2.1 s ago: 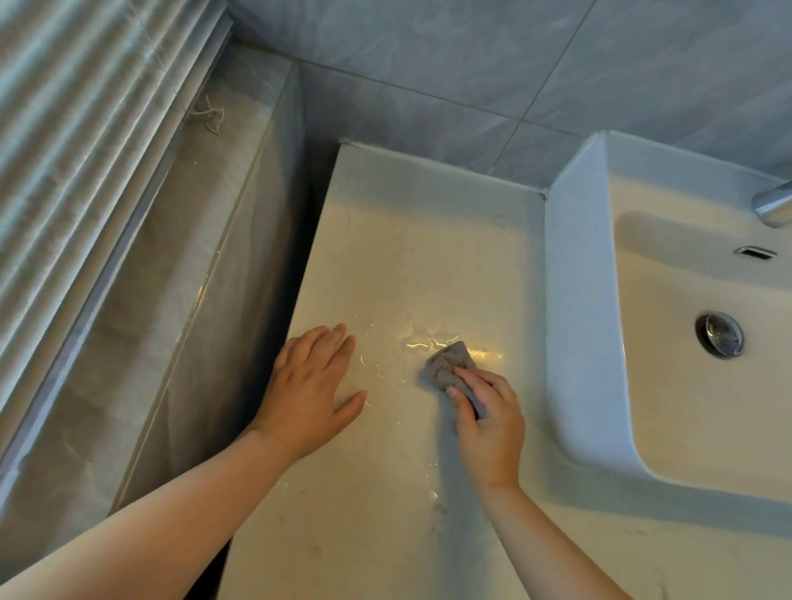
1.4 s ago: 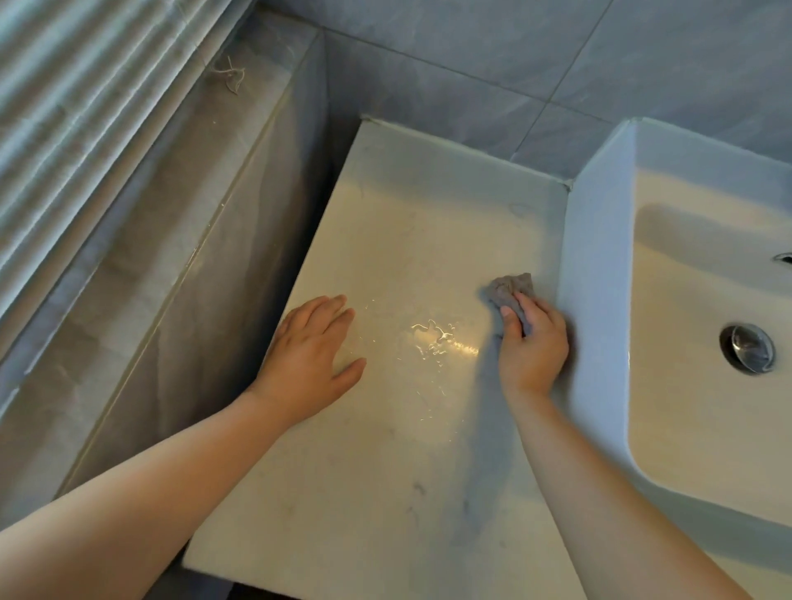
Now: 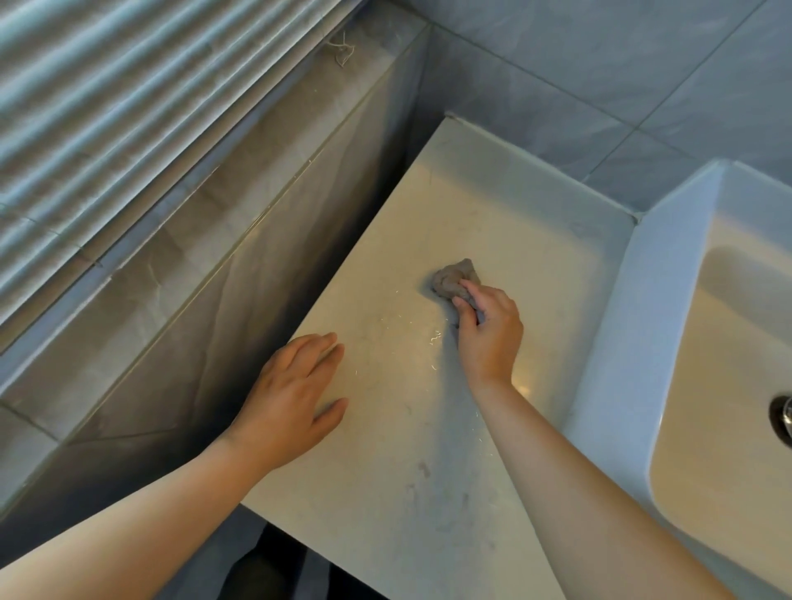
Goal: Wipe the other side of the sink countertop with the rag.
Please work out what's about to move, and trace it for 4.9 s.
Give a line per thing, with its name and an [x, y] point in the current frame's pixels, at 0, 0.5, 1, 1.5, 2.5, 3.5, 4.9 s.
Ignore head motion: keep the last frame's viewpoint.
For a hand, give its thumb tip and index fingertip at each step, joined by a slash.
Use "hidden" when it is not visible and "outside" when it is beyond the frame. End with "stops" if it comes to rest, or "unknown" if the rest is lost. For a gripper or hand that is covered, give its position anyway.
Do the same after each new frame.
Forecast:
gray rag: [455, 282] [433, 297] [427, 258] [367, 334] [352, 304] [288, 376] [477, 335]
left hand: [345, 398]/[335, 353] [312, 394]/[302, 338] [305, 397]/[296, 342] [299, 402]/[293, 351] [276, 415]/[268, 365] [243, 453]/[242, 402] [303, 450]/[305, 402]
right hand: [459, 301]/[461, 284] [440, 301]/[443, 277] [428, 266]/[433, 250] [372, 328]/[370, 307] [360, 279]/[361, 261] [298, 375]/[292, 361] [490, 315]/[496, 303]

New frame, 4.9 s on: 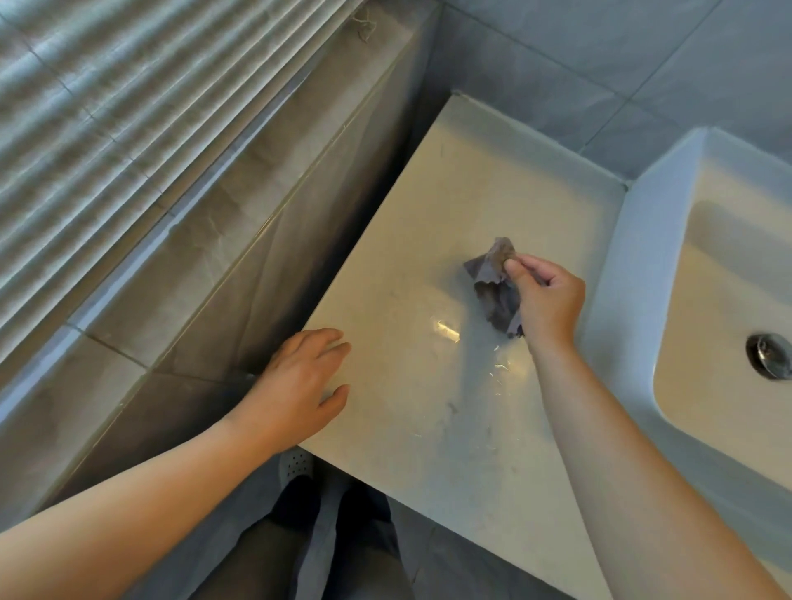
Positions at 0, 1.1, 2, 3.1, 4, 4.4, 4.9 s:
gray rag: [495, 285] [520, 329] [500, 394] [473, 366] [585, 259] [621, 281] [579, 311]
left hand: [349, 386]/[342, 351] [355, 391]/[347, 354] [358, 393]/[350, 350] [471, 305]/[437, 320] [556, 308]/[489, 220] [551, 285]/[499, 239] [522, 292]/[523, 247]
right hand: [507, 265]/[512, 255] [530, 321]/[533, 314] [503, 364]/[493, 370] [501, 347]/[506, 331] [656, 210]/[662, 222] [710, 202]/[734, 171] [634, 323]/[620, 264]

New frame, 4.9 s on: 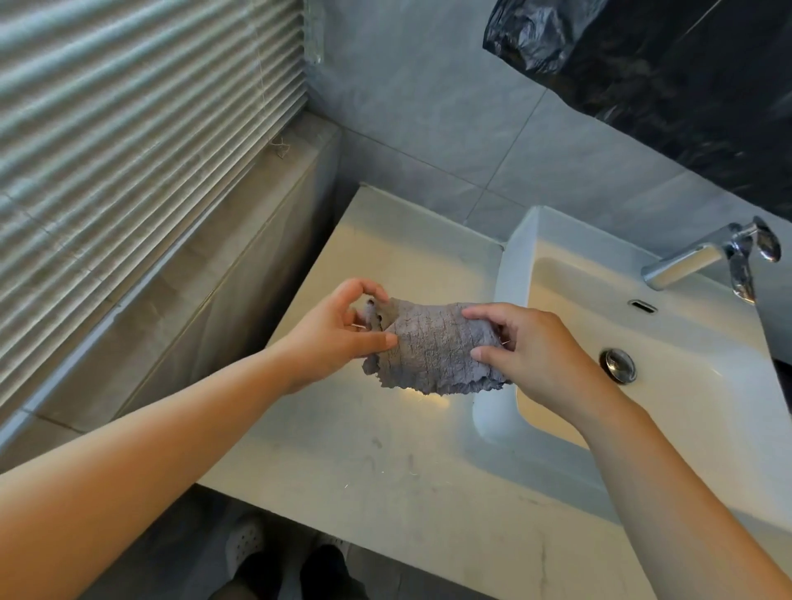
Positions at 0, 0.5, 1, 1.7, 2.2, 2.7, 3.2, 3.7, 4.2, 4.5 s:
gray rag: [434, 348] [449, 343] [408, 347] [458, 349] [401, 349] [419, 387] [415, 382] [468, 428] [415, 432] [409, 456]
left hand: [395, 339]/[393, 307] [424, 353]/[419, 344] [406, 348]/[401, 339] [307, 398]/[311, 382] [296, 396]/[302, 381] [289, 425]/[297, 408] [305, 437]/[313, 420] [311, 465]/[320, 413] [308, 476]/[304, 432] [312, 477]/[308, 427]
right hand: [471, 352]/[455, 313] [496, 304]/[500, 289] [448, 332]/[410, 331] [465, 342]/[469, 330] [400, 350]/[402, 339] [422, 381]/[422, 367] [420, 389]/[422, 374] [473, 431]/[482, 412] [418, 443]/[427, 423] [412, 458]/[417, 437]

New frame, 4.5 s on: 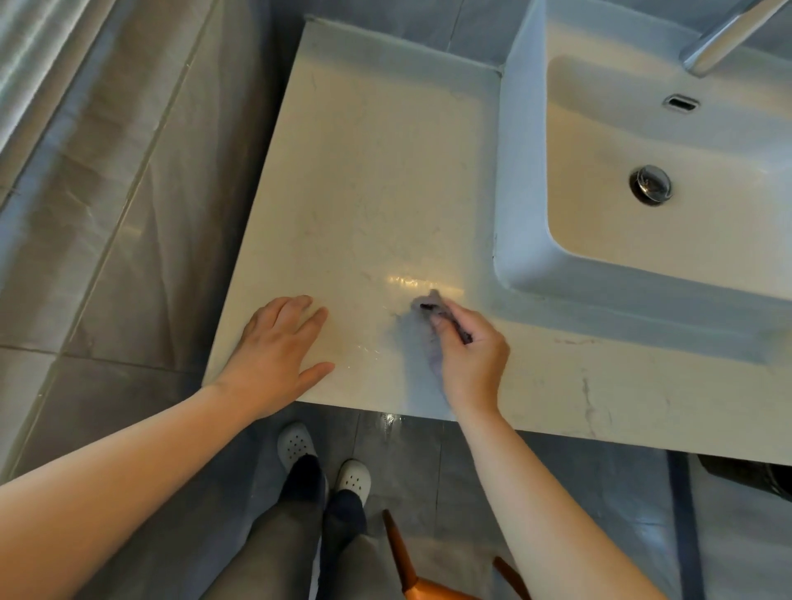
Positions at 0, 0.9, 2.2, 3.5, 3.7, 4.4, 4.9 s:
gray rag: [433, 318] [405, 384] [469, 283] [362, 278] [305, 346] [343, 250] [252, 371]
left hand: [333, 359]/[316, 314] [324, 402]/[306, 356] [318, 405]/[311, 353] [257, 398]/[242, 347] [256, 404]/[237, 344] [237, 427]/[218, 364] [216, 434]/[192, 381]
right hand: [437, 319]/[439, 297] [410, 376]/[414, 353] [471, 292]/[477, 276] [368, 288]/[364, 268] [315, 351]/[306, 331] [349, 259]/[348, 242] [261, 369]/[247, 350]

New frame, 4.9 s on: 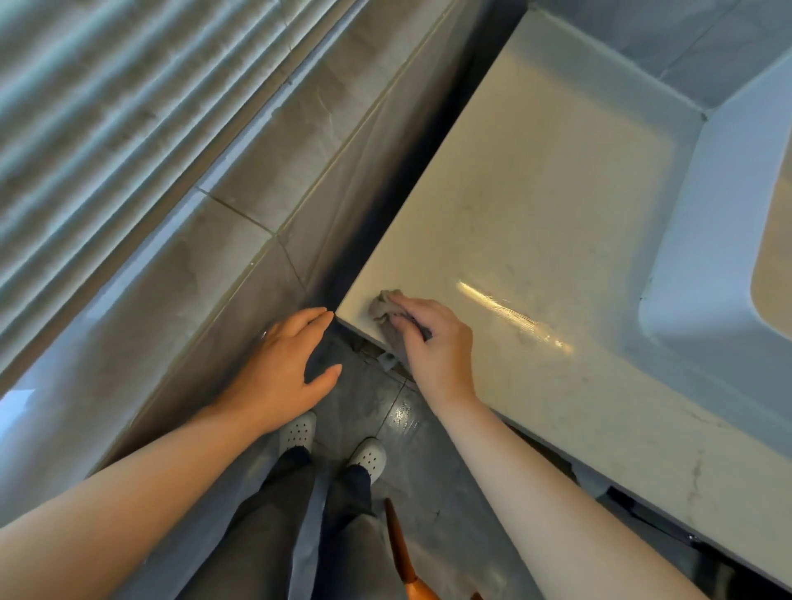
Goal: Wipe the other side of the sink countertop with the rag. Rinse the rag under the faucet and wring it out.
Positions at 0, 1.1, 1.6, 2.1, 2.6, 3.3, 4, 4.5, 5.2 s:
gray rag: [390, 317] [334, 334] [446, 276] [516, 383] [565, 293] [420, 372] outside outside outside
left hand: [343, 361]/[332, 305] [309, 388]/[294, 336] [325, 390]/[310, 338] [338, 386]/[331, 331] [383, 378]/[381, 325] [316, 420]/[299, 359] outside outside outside
right hand: [398, 318]/[392, 296] [349, 331]/[337, 314] [441, 291]/[453, 264] [529, 360]/[538, 334] [567, 306]/[581, 287] [411, 338]/[403, 317] outside outside outside

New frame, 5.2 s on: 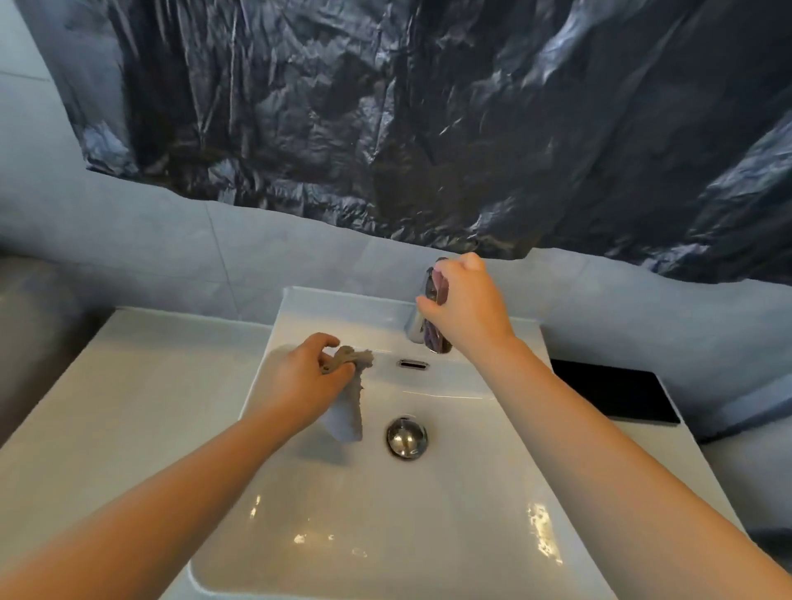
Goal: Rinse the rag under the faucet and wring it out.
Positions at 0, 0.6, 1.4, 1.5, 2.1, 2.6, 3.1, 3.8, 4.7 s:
gray rag: [346, 393] [382, 398] [425, 403] [420, 401] [429, 421] [422, 407] [396, 407] [426, 416] [422, 425]
chrome faucet handle: [438, 280] [445, 265] [451, 268] stops
left hand: [352, 358]/[344, 342] [376, 366]/[377, 355] [410, 364]/[413, 362] [406, 363]/[407, 361] [422, 403]/[425, 411] [363, 337]/[374, 345] [398, 324]/[409, 337] [399, 397]/[389, 426] [408, 355]/[429, 383]
right hand: [416, 291]/[434, 274] [447, 273]/[471, 283] [443, 391]/[442, 397] [442, 393]/[443, 400] [444, 382]/[439, 392] [492, 400]/[492, 409] [410, 406]/[425, 377] [463, 359]/[447, 365] [442, 399]/[429, 407]

